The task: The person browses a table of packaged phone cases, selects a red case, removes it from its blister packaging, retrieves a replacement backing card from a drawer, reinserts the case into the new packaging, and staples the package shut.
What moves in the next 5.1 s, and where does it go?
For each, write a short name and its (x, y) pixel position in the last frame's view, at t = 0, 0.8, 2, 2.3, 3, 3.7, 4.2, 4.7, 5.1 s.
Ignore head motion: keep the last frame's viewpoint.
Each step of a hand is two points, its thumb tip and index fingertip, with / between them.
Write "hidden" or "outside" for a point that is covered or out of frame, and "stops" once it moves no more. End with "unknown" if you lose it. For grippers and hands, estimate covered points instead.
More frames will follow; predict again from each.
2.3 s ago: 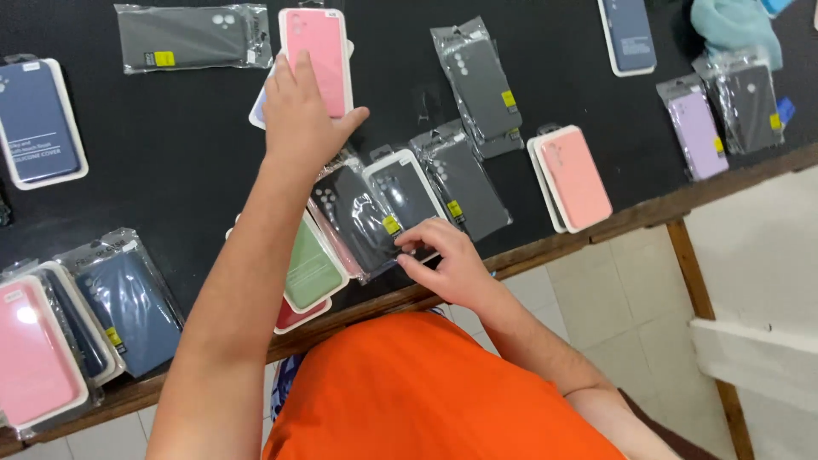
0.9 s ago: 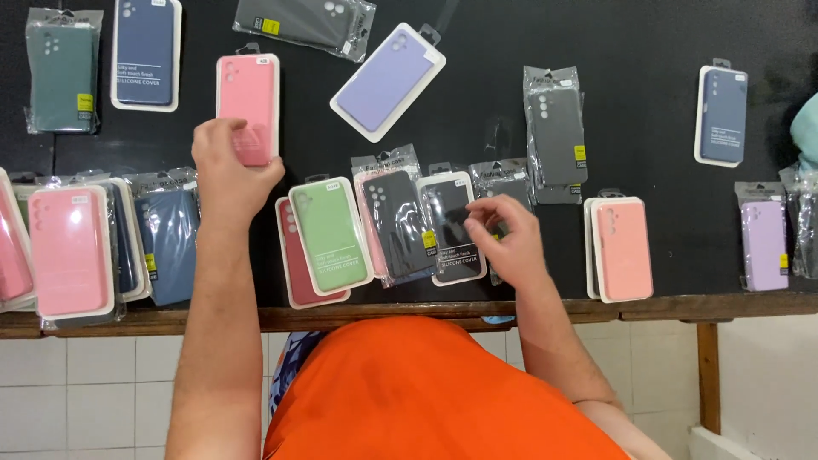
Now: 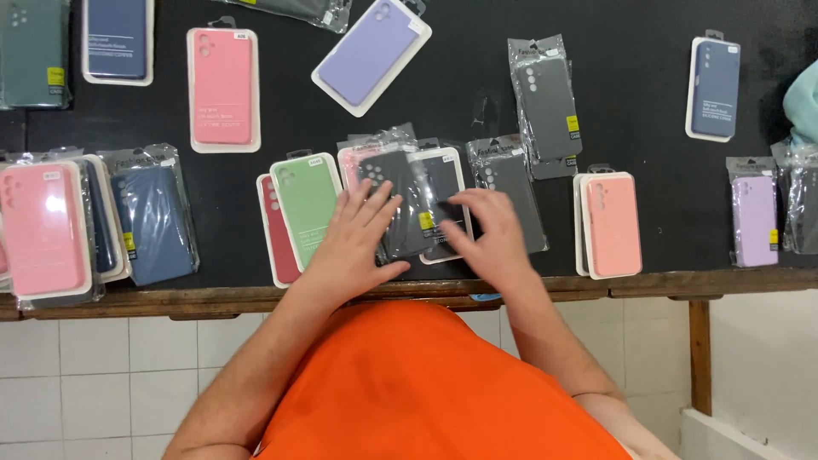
black phone case in clear sleeve: (399, 204) (435, 199) (411, 222) (424, 202) (382, 190) (304, 223) (219, 231) (200, 253) (202, 256)
teal-blue phone case in clear sleeve: hidden (394, 213) (386, 224) (293, 212) (26, 232) (21, 222) (19, 233) stops
left hand: (406, 269)/(401, 199) (401, 273)/(379, 203) (419, 267)/(406, 223) (317, 247)/(306, 223) (16, 257)/(19, 229) (55, 267)/(52, 235) (171, 291)/(194, 240) (162, 280)/(185, 257) (163, 280)/(187, 260)
right hand: (445, 223)/(450, 202) (443, 231)/(449, 190) (422, 254)/(424, 214) (419, 244)/(436, 200) (374, 226)/(390, 192) (289, 259)/(310, 224) (201, 291)/(226, 239) (221, 282)/(228, 257) (220, 285)/(229, 261)

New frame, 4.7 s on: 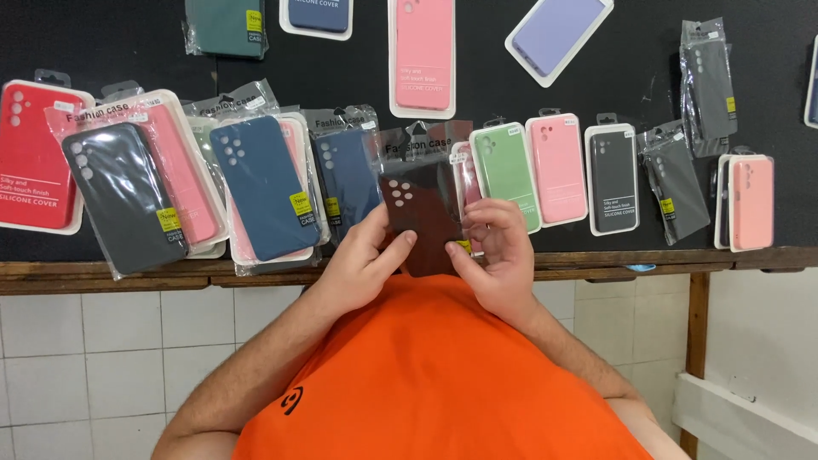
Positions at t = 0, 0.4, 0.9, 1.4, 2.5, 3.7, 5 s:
black phone case in clear sleeve: (423, 215) (423, 217) (254, 179) (256, 182) (246, 179) stops
green phone case on white card: (506, 175) (506, 175) (506, 175) (506, 175) (455, 182) (427, 191) (435, 192)
maroon phone case on white card: (465, 176) (465, 176) (465, 176) (465, 176) (498, 191) stops
left hand: (408, 240)/(422, 217) (409, 240)/(423, 220) (243, 201)/(189, 144) (238, 195)/(163, 143) (446, 254)/(463, 204) (419, 255)/(432, 217) (438, 255)/(441, 209)
right hand: (449, 244)/(472, 219) (450, 246)/(473, 223) (451, 241)/(467, 220) (462, 229)/(471, 214) (472, 245)/(478, 215) (471, 246)/(505, 207) (629, 219)/(647, 204)

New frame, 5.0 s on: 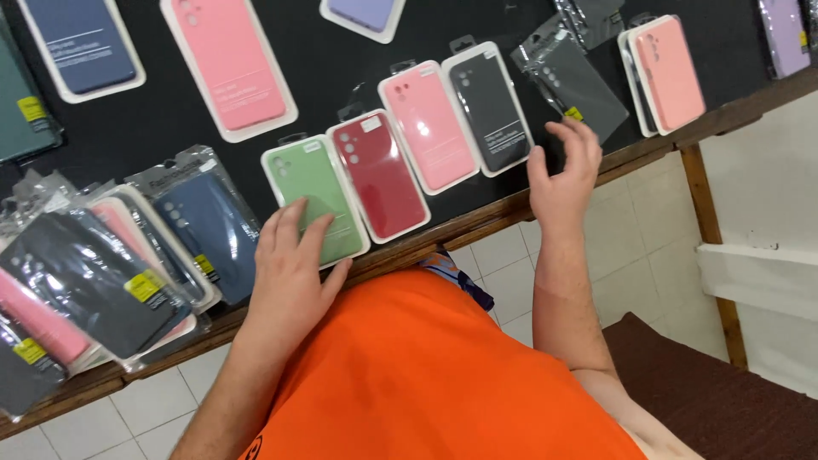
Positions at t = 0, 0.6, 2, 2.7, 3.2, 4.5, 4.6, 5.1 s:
dark gray phone case in clear sleeve: outside outside outside (636, 99) (608, 71) (599, 76) stops
salmon phone case on white card: (668, 73) (668, 73) (668, 73) (668, 73) (668, 73) (679, 59) (670, 62) (726, 42)
left hand: (346, 265)/(329, 219) (516, 214)/(520, 181) (552, 157)/(561, 135) (546, 160)/(556, 143) (544, 161)/(552, 145) stops
right hand: (537, 147)/(549, 125) (611, 132)/(612, 124) (619, 48)/outside (644, 154)/(665, 97) (617, 121)/(632, 76) (693, 77)/(732, 30) (685, 90)/(729, 30) (716, 74)/(777, 26)

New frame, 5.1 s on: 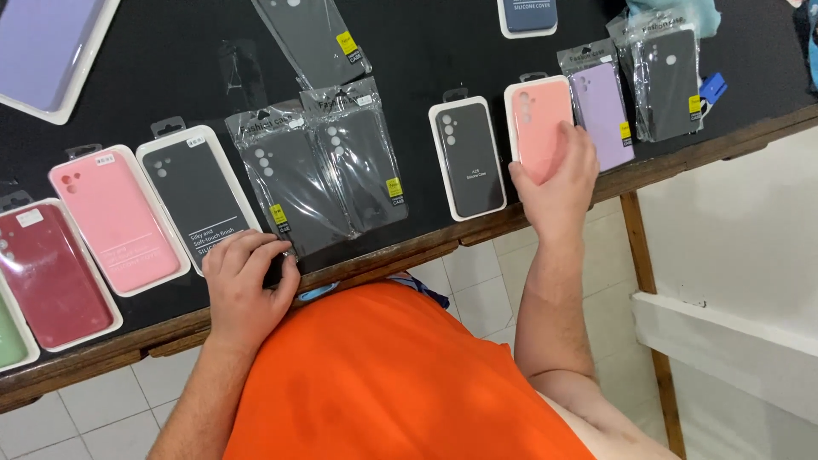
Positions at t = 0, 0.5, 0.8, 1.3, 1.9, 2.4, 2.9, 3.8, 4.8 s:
salmon phone case on white card: (542, 128) (505, 145) stops
lilac phone case in clear sleeve: (603, 114) (603, 114) (603, 114) (600, 112) (562, 116) stops
black sleeved phone case with fingerprint hole: (666, 83) (666, 83) (666, 83) (666, 83) (666, 83) (660, 80) (669, 107) (661, 125) (644, 89)
left hand: (288, 254)/(289, 246) (284, 255)/(287, 248) (282, 255)/(284, 249) (266, 254)/(269, 254) (265, 249)/(266, 251) (397, 191)/(400, 187) (580, 194)/(585, 176) (660, 143)/(637, 129) (661, 114)/(645, 72)
right hand: (512, 167)/(562, 125) (509, 160)/(534, 136) (486, 187)/(534, 142) (560, 167)/(592, 150) (540, 169)/(593, 147) (616, 112)/(709, 79) (637, 143)/(714, 100) (680, 144)/(676, 127) (767, 19)/outside

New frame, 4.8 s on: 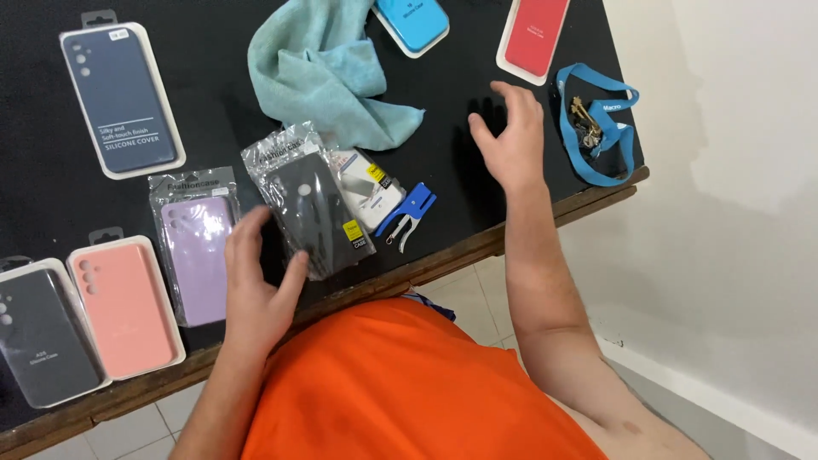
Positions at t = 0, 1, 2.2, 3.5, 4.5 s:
black sleeved phone case with fingerprint hole: (314, 213) (327, 230) stops
red phone case in blister pack: (536, 33) (402, 142) outside outside outside
left hand: (299, 256)/(270, 210) (300, 271)/(289, 247) outside outside outside
right hand: (475, 115)/(492, 85) (404, 220)/(461, 146) outside outside outside

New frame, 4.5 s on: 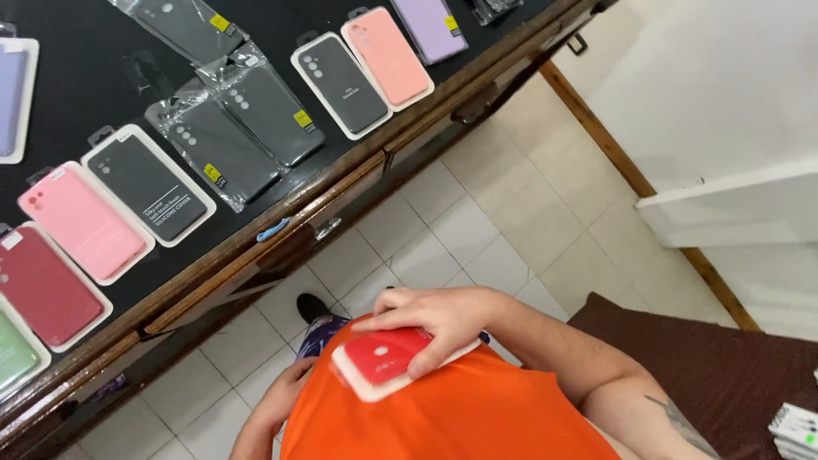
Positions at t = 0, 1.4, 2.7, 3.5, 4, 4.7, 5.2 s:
red phone case in blister pack: (394, 354) (365, 240) (352, 243) (342, 248) (348, 246) (334, 240) (332, 240)
left hand: (320, 364)/(332, 365) (338, 269)/(348, 255) (324, 277)/(331, 265) (301, 278)/(320, 268) (341, 298)/(328, 273) (350, 298)/(332, 274) (344, 295)/(330, 271)
right hand: (409, 374)/(355, 328) (372, 242)/(372, 205) (363, 248)/(362, 213) (357, 248)/(353, 212) (368, 237)/(352, 211) (383, 259)/(316, 201) (348, 261)/(307, 203)

